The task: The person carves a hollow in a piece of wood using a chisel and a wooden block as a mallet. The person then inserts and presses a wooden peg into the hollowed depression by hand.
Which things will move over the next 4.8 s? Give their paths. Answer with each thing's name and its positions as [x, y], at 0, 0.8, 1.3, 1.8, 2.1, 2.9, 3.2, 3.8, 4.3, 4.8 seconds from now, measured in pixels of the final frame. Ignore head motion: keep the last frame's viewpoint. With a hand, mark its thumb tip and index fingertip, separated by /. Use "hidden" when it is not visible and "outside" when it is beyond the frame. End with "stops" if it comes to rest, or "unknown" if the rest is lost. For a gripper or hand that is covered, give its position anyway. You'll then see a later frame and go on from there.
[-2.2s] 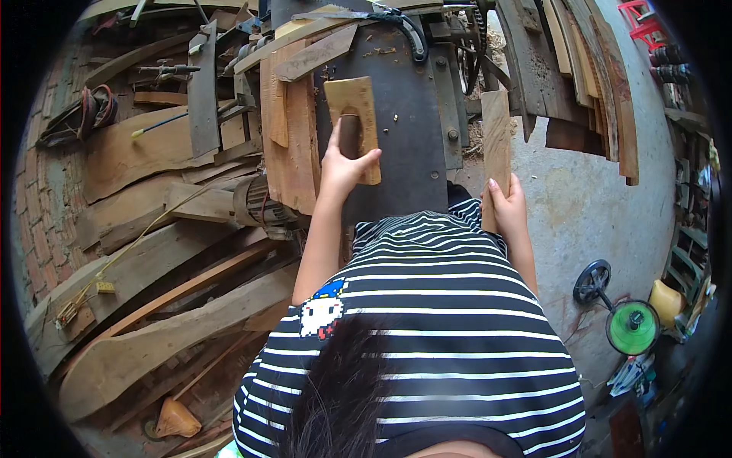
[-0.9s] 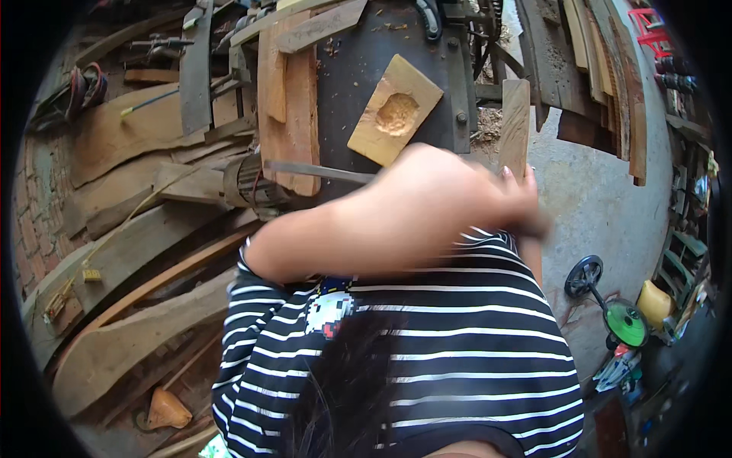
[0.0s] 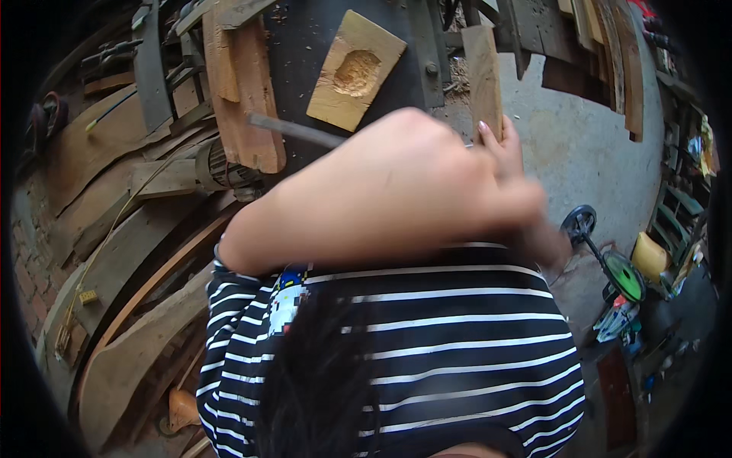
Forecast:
chisel with dark wooden handle: [334, 142] [367, 217] [317, 224] [369, 235] [342, 233] [497, 107] [499, 96] [497, 92] [496, 98] [495, 100]
long wooden mallet block: [485, 92] [484, 98] [479, 98] [476, 97] [469, 95] [473, 49] [502, 117] [499, 120] [502, 123] [496, 123]
left hand: [478, 199]/[499, 192] [507, 310]/[518, 299] [456, 399]/[468, 427] [477, 307]/[504, 367] [459, 315]/[476, 388] [498, 120]/[515, 100] [495, 99]/[504, 85] [492, 102]/[499, 84] [491, 109]/[499, 89] [488, 111]/[497, 92]
right hand: [480, 125]/[481, 120] [478, 118]/[481, 113] [472, 119]/[474, 114] [473, 120]/[475, 114] [467, 118]/[471, 115] [477, 121]/[483, 106] [494, 123]/[497, 116] [491, 124]/[495, 110] [495, 122]/[497, 117] [488, 121]/[489, 118]

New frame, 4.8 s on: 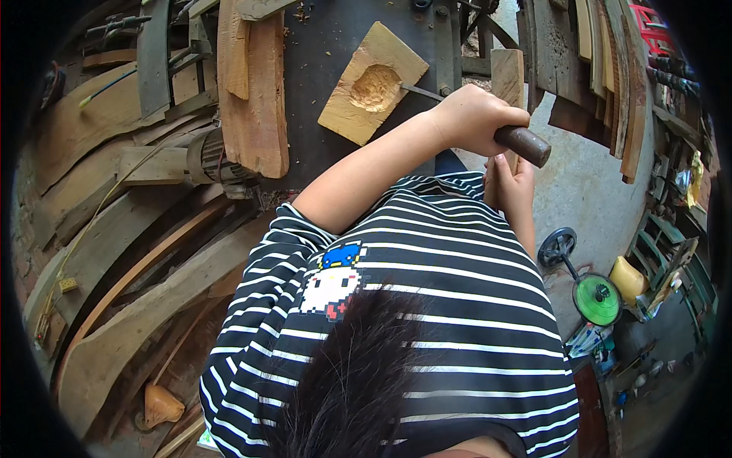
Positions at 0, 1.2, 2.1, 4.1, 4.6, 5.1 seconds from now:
chisel with dark wooden handle: [510, 137] [507, 132] [505, 133] [481, 90] [485, 90] [470, 87]
long wooden mallet block: [503, 156] [636, 262] [636, 237] [629, 158] [650, 202] [515, 102]
left hand: [501, 147]/[515, 130] [499, 137]/[511, 122] [499, 141]/[510, 127] [488, 101]/[493, 81] [488, 101]/[491, 82] [477, 98]/[479, 79]
right hand: [497, 153]/[497, 149] [631, 282]/[625, 238] [616, 253]/[629, 225] [596, 197]/[594, 178] [603, 204]/[594, 178] [500, 152]/[505, 140]

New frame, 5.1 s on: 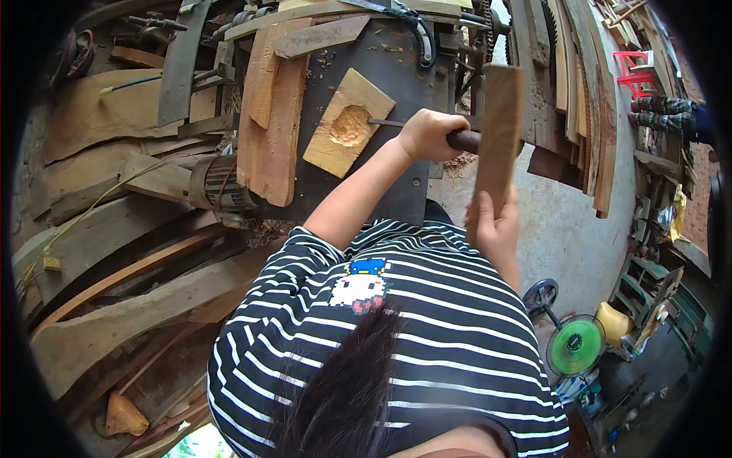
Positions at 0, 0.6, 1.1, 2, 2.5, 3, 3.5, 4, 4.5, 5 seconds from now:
yellow wood piece with carved hollow: [349, 123] [349, 123] [359, 123] [389, 133] [389, 122] stops
chisel with dark wooden handle: [460, 140] [466, 177] [347, 102] [393, 107] [479, 177] [485, 182] [487, 195] [494, 176] [485, 171] [476, 164]
long wooden mallet block: [496, 151] [553, 195] [547, 203] [543, 199] [556, 210] [567, 226] [589, 243] [599, 262] [514, 211] [549, 212]
left hand: [465, 149]/[467, 133] [458, 178]/[468, 164] [374, 126]/[333, 105] [399, 131]/[387, 100] [479, 183]/[484, 167] [484, 188]/[489, 175] [479, 199]/[484, 188] [488, 180]/[494, 171] [480, 176]/[488, 165] [474, 171]/[480, 158]
right hand: [483, 194]/[487, 184] [537, 213]/[536, 208] [529, 221]/[528, 215] [525, 214]/[525, 207] [542, 221]/[541, 215] [551, 235]/[549, 228] [570, 252]/[572, 244] [578, 264]/[572, 255] [504, 233]/[500, 229] [531, 234]/[530, 227]

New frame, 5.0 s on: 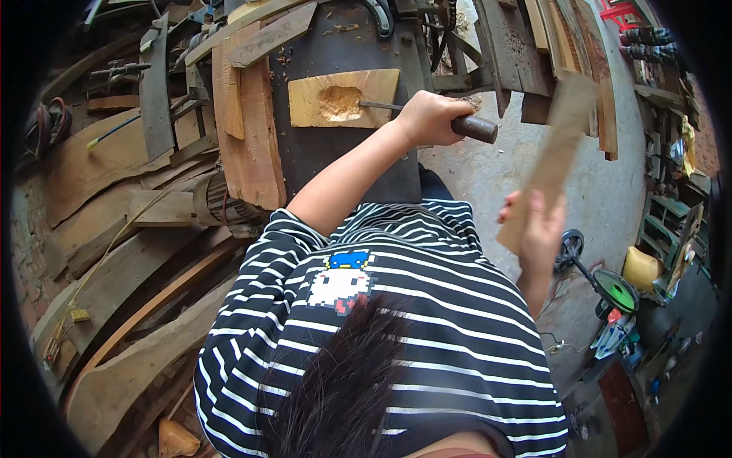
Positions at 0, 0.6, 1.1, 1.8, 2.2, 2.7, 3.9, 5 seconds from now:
yellow wood piece with carved hollow: [342, 100] [342, 100] [342, 100] [342, 100] [345, 91] [346, 95] [339, 98] [306, 100]
chisel with dark wooden handle: [464, 125] [457, 123] [449, 115] [426, 167] [335, 73] [340, 69] [291, 94] [261, 115]
long wooden mallet block: [551, 164] [498, 156] [518, 147] [556, 181] [548, 169] [541, 181] [537, 165] [412, 145]
left hand: [463, 132]/[467, 117] [460, 131]/[462, 114] [449, 127]/[452, 110] [418, 168]/[425, 158] [344, 97]/[331, 62] [343, 86]/[340, 62] [311, 100]/[294, 104] [292, 126]/[266, 119]
right hand: [535, 191]/[534, 182] [488, 184]/[483, 182] [504, 176]/[505, 170] [541, 193]/[541, 190] [532, 184]/[531, 183] [524, 192]/[524, 194] [519, 183]/[519, 181] [435, 179]/[438, 170]

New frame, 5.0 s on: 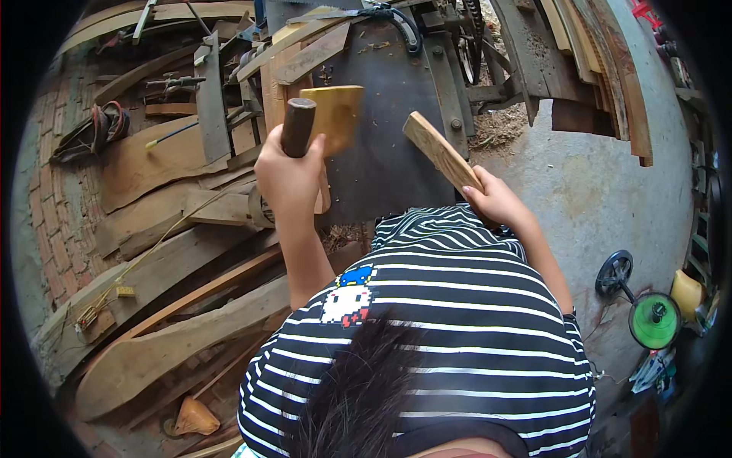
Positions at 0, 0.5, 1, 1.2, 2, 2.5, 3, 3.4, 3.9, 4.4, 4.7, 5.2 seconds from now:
yellow wood piece with carved hollow: [332, 118] [324, 109] [280, 174] [283, 202] [380, 111] [374, 112] stops
chisel with dark wooden handle: [296, 132] [294, 165] [256, 221] [255, 246] [335, 142] [441, 136] [489, 136] [495, 115] [484, 101] [476, 99] [469, 103] [462, 105]
long wooden mallet block: [444, 156] [452, 141] [389, 86] [378, 174] [498, 147] [508, 168] [545, 166] [644, 160] [613, 129] [512, 123] [604, 145] [507, 140]
left hand: [324, 141]/[301, 135] [299, 160]/[290, 136] [268, 213]/[247, 206] [269, 236]/[249, 231] [355, 142]/[346, 146] [440, 141]/[439, 123] [485, 138]/[484, 126] [493, 125]/[491, 111] [486, 108]/[482, 97] [477, 107]/[474, 94] [470, 109]/[467, 95] [462, 113]/[461, 99]
right hand: [466, 188]/[471, 180] [473, 179]/[480, 172] [422, 115]/[407, 98] [424, 182]/[399, 176] [513, 195]/[515, 167] [516, 189]/[513, 171] [544, 194]/[543, 174] [640, 193]/[644, 169] [597, 139]/[597, 129] [544, 143]/[549, 129] [582, 141]/[579, 136] [506, 154]/[509, 151]

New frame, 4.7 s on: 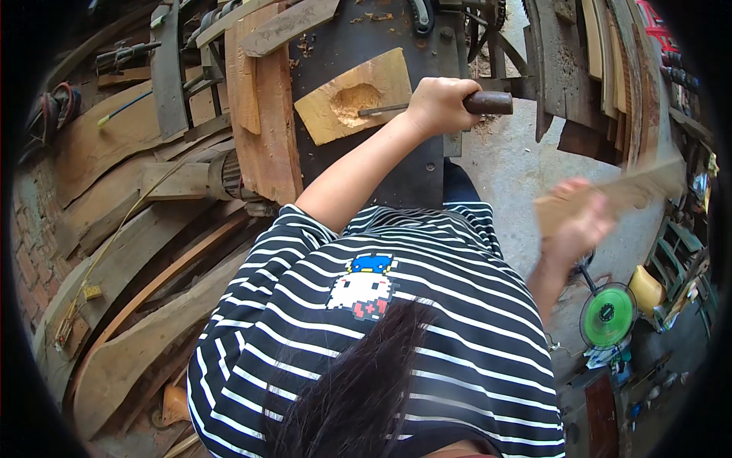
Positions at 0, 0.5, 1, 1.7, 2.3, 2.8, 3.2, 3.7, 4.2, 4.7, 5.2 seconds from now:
chisel with dark wooden handle: [477, 103] [469, 103] [469, 107] [486, 110] [485, 121] [255, 81] [351, 88] [351, 93] [357, 105] [366, 129] [354, 136]
long wooden mallet block: [612, 197] [517, 163] [589, 186] [608, 218] [541, 187] [512, 192] [499, 174] [475, 160] [429, 146] stops
left hand: [477, 110]/[476, 94] [467, 112]/[468, 95] [467, 118]/[470, 99] [484, 123]/[488, 107] [483, 136]/[489, 113] [292, 68]/[281, 77] [372, 107]/[347, 97] [357, 106]/[347, 101] [366, 117]/[355, 102] [353, 133]/[358, 123] [364, 141]/[353, 127]
right hand: [593, 187]/[590, 177] [514, 180]/[515, 172] [558, 170]/[556, 164] [594, 217]/[591, 211] [528, 206]/[526, 197] [506, 211]/[508, 202] [495, 205]/[499, 195] [473, 204]/[481, 198] [440, 191]/[451, 182] [438, 192]/[447, 182] [441, 191]/[453, 183]

